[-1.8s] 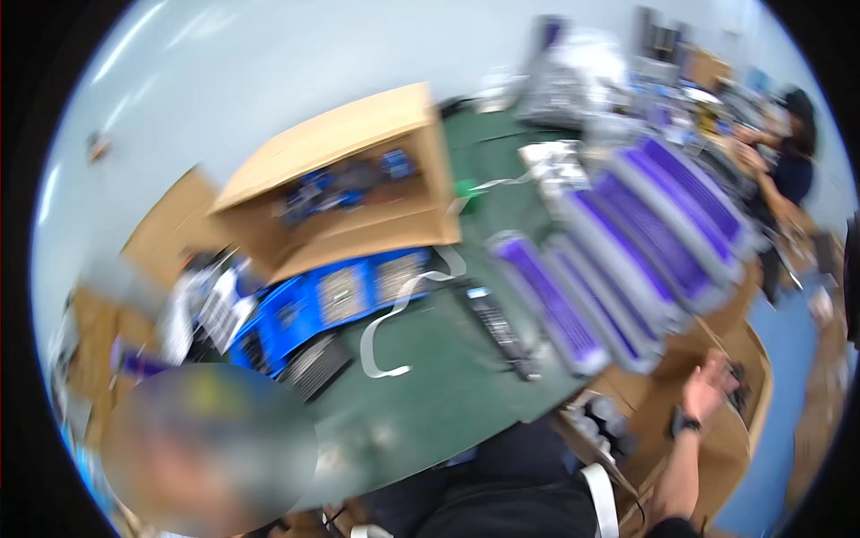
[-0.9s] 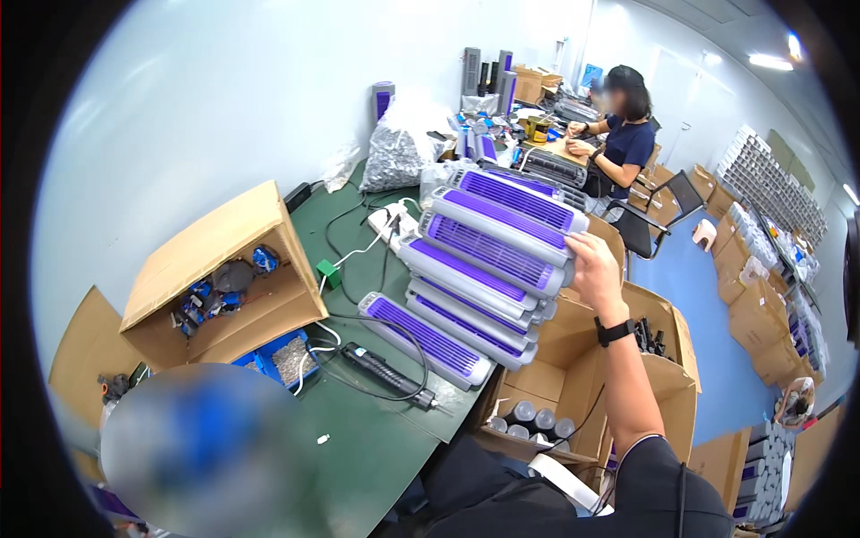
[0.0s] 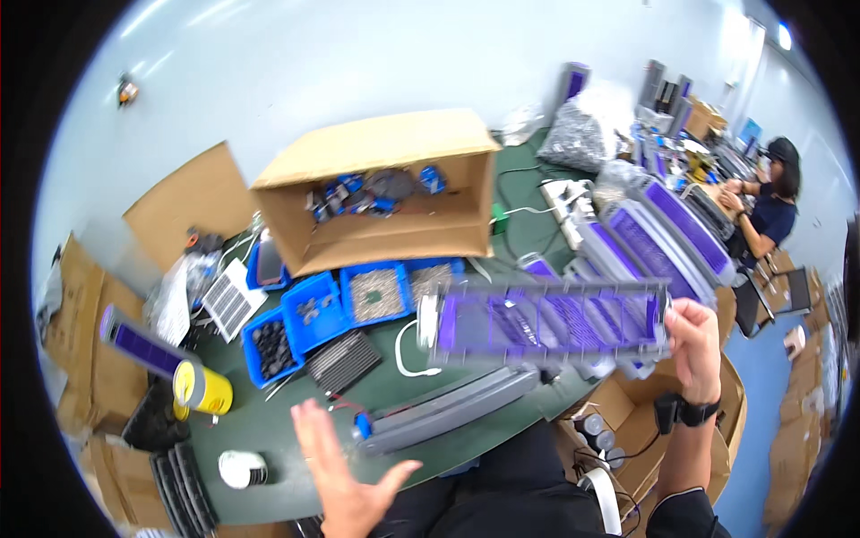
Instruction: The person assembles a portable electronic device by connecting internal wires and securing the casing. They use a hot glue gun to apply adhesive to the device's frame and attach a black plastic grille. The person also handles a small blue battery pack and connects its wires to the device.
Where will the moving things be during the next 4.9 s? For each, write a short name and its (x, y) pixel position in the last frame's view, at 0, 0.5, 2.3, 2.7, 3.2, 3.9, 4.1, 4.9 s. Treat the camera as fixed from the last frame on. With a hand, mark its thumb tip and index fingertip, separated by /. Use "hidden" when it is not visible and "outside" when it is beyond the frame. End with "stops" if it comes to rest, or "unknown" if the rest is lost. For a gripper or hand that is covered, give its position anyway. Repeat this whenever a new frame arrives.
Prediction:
grey fan front cover with purple grille: (548, 321) (535, 351) (552, 375) (560, 401) (566, 408) (570, 415) (569, 414) (562, 419)
left hand: (409, 459)/(331, 410) (521, 457)/(447, 379) (377, 465)/(387, 466) (391, 452)/(392, 455) (414, 453)/(417, 459) (417, 457)/(414, 464) (419, 457)/(413, 462) (413, 457)/(413, 455)
right hand: (667, 313)/(664, 310) (506, 495)/(487, 417) (431, 478)/(421, 393) (430, 484)/(421, 401) (434, 489)/(421, 405) (429, 494)/(417, 412) (430, 493)/(418, 408) (435, 494)/(430, 403)

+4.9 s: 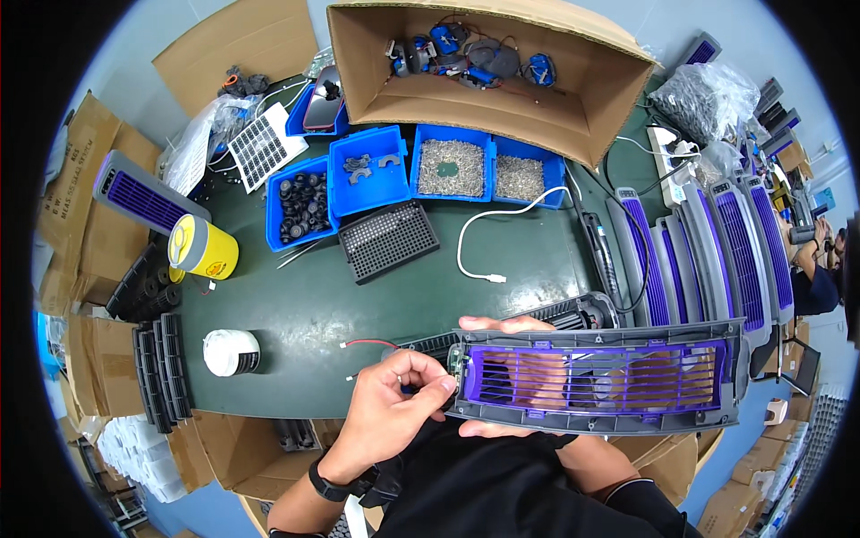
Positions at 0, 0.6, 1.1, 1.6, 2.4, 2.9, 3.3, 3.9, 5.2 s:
grey fan front cover with purple grille: (601, 378) (601, 380) (590, 367) (586, 360) (586, 362) (587, 365) (589, 376) (594, 343) (592, 390)
left hand: (447, 382)/(447, 378) (447, 377)/(429, 345) (371, 392)/(349, 359) (418, 360)/(419, 351) (414, 368)/(420, 367) (411, 370)/(421, 368) (417, 369)/(424, 369) (357, 382)/(354, 375) (418, 371)/(430, 370)
right hand: (468, 439)/(502, 325) (467, 438)/(505, 322) (451, 435)/(482, 324) (449, 434)/(476, 322) (449, 447)/(458, 336) (448, 447)/(460, 336) (444, 444)/(457, 339) (457, 424)/(477, 318) (441, 425)/(476, 317)

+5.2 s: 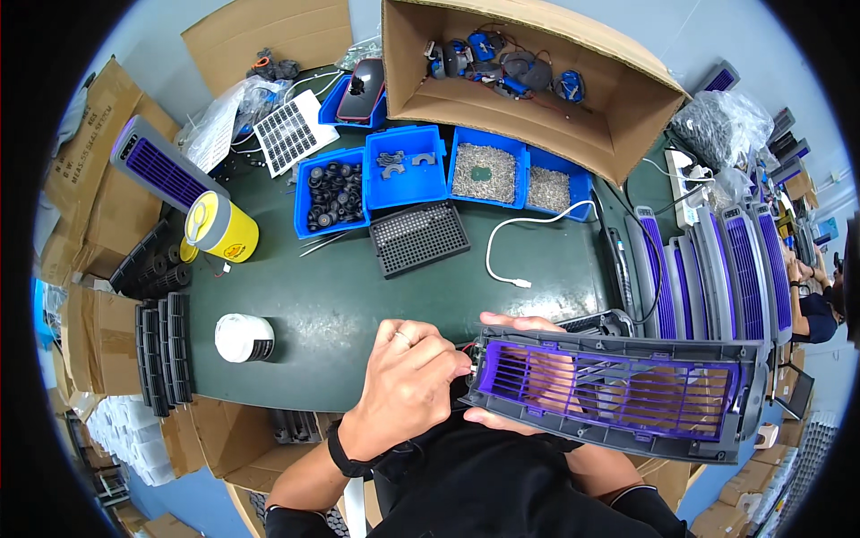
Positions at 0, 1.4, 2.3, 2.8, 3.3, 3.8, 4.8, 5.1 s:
grey fan front cover with purple grille: (615, 390) (547, 422) (522, 388) (504, 345) stops
white charging cable: (500, 226) (500, 226) (538, 212) (597, 267) (596, 270) (596, 271) (596, 269) (632, 263)
left hand: (445, 367)/(460, 367) (506, 432)/(546, 406) (512, 412)/(507, 388) (487, 365)/(493, 342) (493, 362)/(497, 337) stops
right hand: (468, 421)/(513, 317) (510, 344)/(509, 291) (560, 267)/(561, 261) (601, 343)/(600, 337) (595, 347)/(599, 342) (595, 342)/(598, 338) (602, 348)/(599, 343) (598, 304)/(600, 292)

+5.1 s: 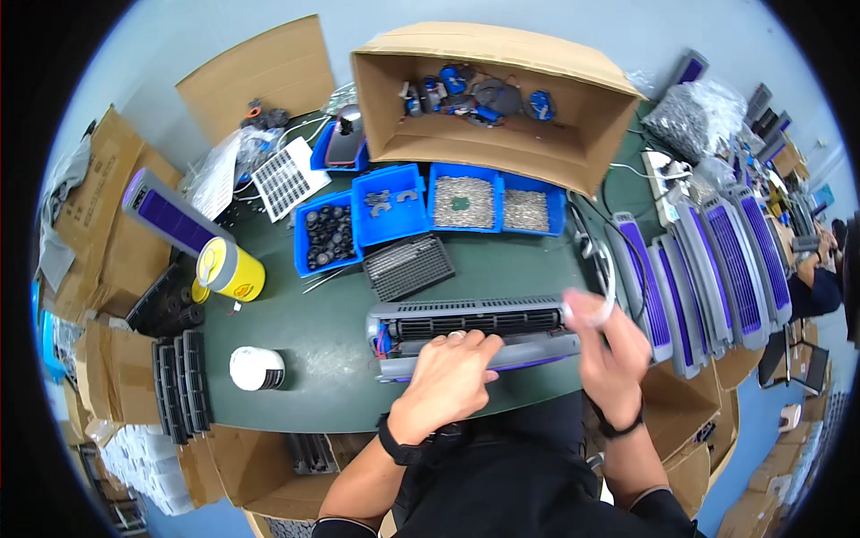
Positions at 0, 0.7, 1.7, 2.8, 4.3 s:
grey fan front cover with purple grille: (490, 356) (486, 369) (488, 383) (489, 382) (784, 315)
grey fan housing with rotor and battery: (473, 324) (473, 324) (473, 324) (473, 324) (629, 361)
white charging cable: (609, 269) (484, 251) stops
left hand: (489, 375)/(494, 352) (488, 385)/(491, 360) (510, 398)/(499, 366) (510, 396)/(501, 366) (610, 398)/(671, 330)
right hand: (576, 312)/(575, 300) (560, 357)/(570, 345) (565, 371)/(558, 365) (567, 367)/(560, 366) (793, 326)/(772, 317)

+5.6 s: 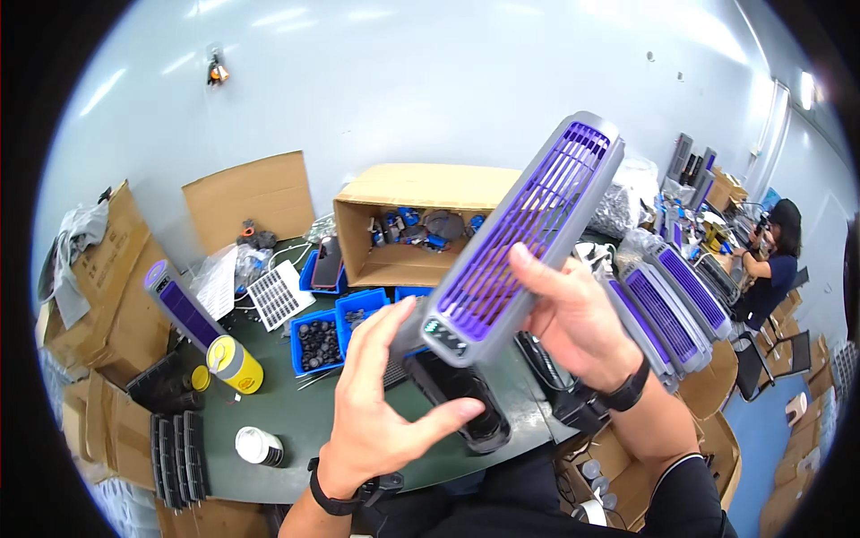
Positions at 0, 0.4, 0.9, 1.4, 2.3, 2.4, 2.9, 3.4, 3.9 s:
grey fan front cover with purple grille: (527, 235) (433, 287) (488, 358) (465, 373) (446, 405) (447, 404) (440, 405) (440, 414) (420, 423)
grey fan housing with rotor and battery: (454, 387) (419, 422) (421, 439) (416, 429) (404, 437) (405, 436) (395, 427) (392, 432) (404, 443)
left hand: (465, 397)/(406, 305) (414, 404)/(333, 315) (444, 472)/(341, 350) (411, 474)/(322, 368) (391, 489)/(301, 357) (389, 489)/(299, 358) (419, 466)/(326, 347) (436, 470)/(395, 385) (367, 427)/(352, 386)
right hand: (519, 249)/(493, 253) (401, 371)/(389, 359) (476, 416)/(438, 344) (456, 431)/(433, 347) (444, 461)/(414, 372) (444, 459)/(416, 371) (437, 466)/(412, 371) (431, 487)/(414, 372) (467, 477)/(458, 401)

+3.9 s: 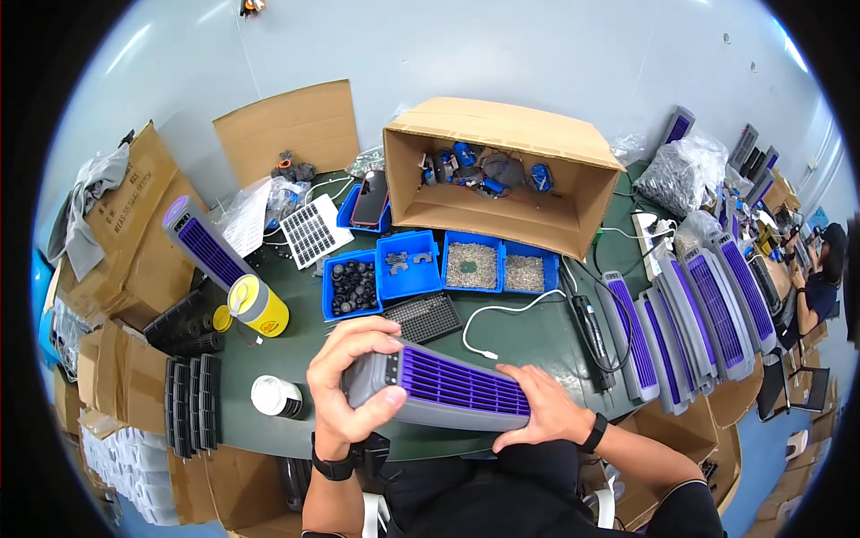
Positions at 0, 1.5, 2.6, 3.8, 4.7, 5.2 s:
grey fan front cover with purple grille: (457, 386) (465, 464) (479, 403) stops
grey fan housing with rotor and battery: (437, 408) (469, 436) (479, 379) stops
small screws: hidden hidden hidden (458, 280) (510, 431) (510, 432)
left hand: (403, 395)/(391, 345) (360, 398)/(363, 386) (400, 336)/(385, 326) (458, 277)/(464, 276) (502, 432)/(501, 419) (504, 429)/(507, 422)
right hand: (496, 450)/(502, 366) (548, 479)/(561, 402) (557, 372)/(578, 339) (539, 398)/(553, 408) (517, 433)/(521, 424) (551, 404)/(556, 402)

